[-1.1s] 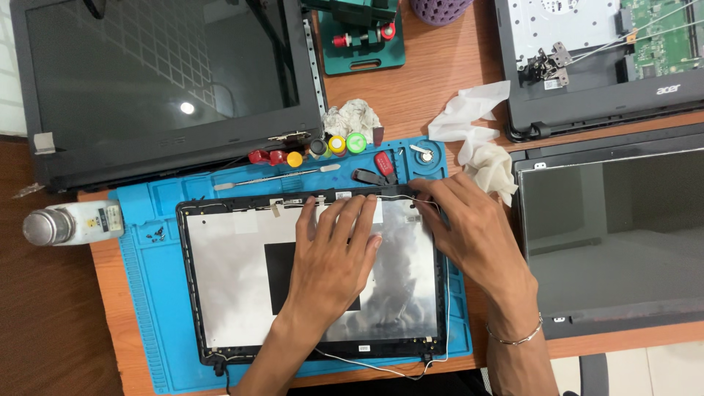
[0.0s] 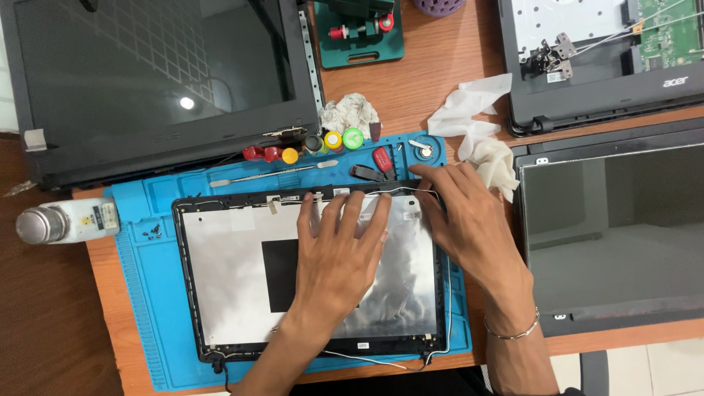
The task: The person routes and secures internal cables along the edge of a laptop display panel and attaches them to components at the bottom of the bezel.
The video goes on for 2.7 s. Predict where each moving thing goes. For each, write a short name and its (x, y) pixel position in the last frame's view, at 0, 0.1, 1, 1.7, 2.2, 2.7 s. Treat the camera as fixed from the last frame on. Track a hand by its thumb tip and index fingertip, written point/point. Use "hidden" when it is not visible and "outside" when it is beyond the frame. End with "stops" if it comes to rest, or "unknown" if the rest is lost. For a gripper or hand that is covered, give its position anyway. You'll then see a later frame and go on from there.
right hand: (420, 198)/(415, 167) (420, 197)/(417, 174) (423, 199)/(413, 188) (420, 197)/(411, 184) (426, 199)/(412, 187) (426, 200)/(421, 188)

